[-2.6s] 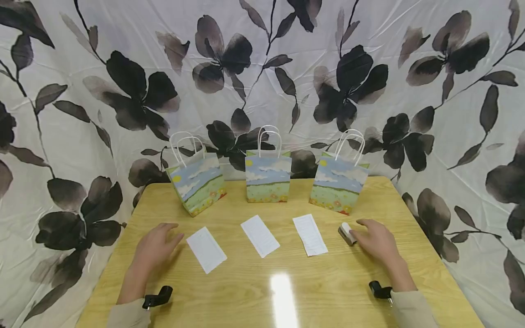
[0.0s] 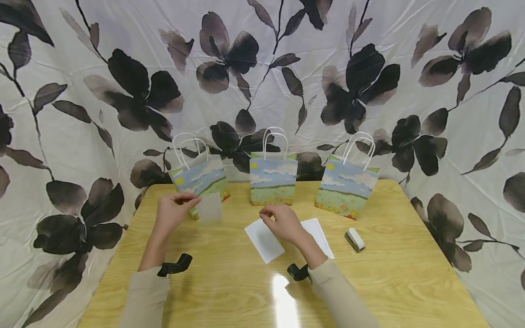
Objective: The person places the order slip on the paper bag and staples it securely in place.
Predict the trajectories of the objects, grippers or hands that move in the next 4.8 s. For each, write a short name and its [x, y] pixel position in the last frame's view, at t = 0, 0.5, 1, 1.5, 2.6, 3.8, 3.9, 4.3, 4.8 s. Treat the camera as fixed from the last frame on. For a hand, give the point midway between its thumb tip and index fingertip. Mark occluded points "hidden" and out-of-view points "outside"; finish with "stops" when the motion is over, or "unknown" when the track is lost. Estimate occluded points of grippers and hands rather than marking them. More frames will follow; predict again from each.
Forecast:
white paper order slip: [209, 208] [203, 188] [199, 183] [201, 181] [204, 181] [209, 193] stops
small white stapler: [355, 240] [355, 240] [355, 240] [355, 240] hidden [356, 238] [356, 238] [354, 232] [329, 221]
landscape-print paper bag: [200, 184] [200, 184] [200, 184] [200, 184] [203, 189] [208, 201] stops
left hand: [193, 197] [186, 178] [183, 172] [182, 170] [183, 170] [188, 182] stops
right hand: [252, 215] [245, 211] [248, 211] [249, 218] [323, 217] [344, 236] [344, 236] [342, 229] [322, 207]

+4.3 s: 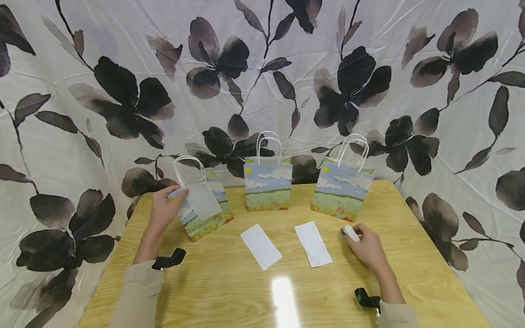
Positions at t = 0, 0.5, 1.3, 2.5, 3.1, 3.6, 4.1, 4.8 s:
small white stapler: [350, 234] [325, 224] [267, 186] [198, 181] [192, 180] [191, 180] [191, 181] [189, 188]
right hand: [338, 232] [318, 210] [252, 184] [186, 183] [184, 186] [182, 185] [183, 188] [184, 194]

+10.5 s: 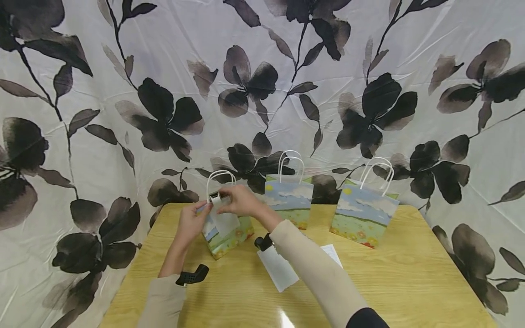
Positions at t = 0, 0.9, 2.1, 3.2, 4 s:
small white stapler: [217, 201] [229, 199] [305, 220] [370, 254] [374, 263]
left hand: [207, 203] [209, 201] [211, 236] [250, 254] [254, 247]
right hand: [209, 205] [220, 200] [289, 220] [353, 250] [357, 259]

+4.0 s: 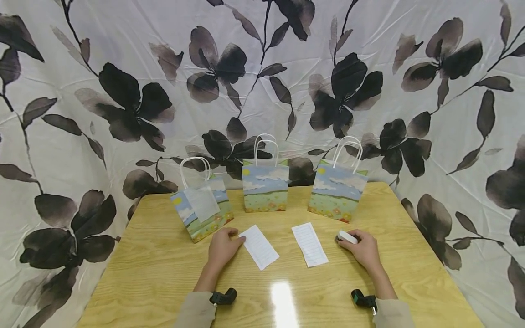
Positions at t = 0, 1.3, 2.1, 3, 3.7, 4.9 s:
white paper order slip: [258, 247] [259, 247] [264, 236] [263, 203] [263, 186] [266, 192]
landscape-print paper bag: [266, 186] [266, 186] [266, 186] [266, 186] [266, 186] [267, 198]
left hand: [235, 233] [236, 235] [244, 222] [250, 191] [248, 173] [252, 175]
right hand: [333, 236] [316, 224] [271, 215] [280, 181] [276, 161] [276, 174]

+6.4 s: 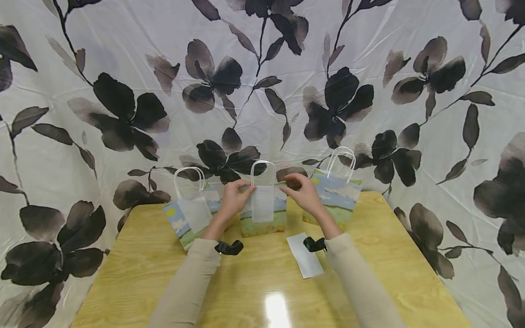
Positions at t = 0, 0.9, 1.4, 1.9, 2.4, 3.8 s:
small white stapler: hidden [341, 252] [341, 249] [340, 246] [321, 220] [271, 184]
right hand: [275, 183] [328, 239] [330, 247] [327, 243] [309, 218] [256, 181]

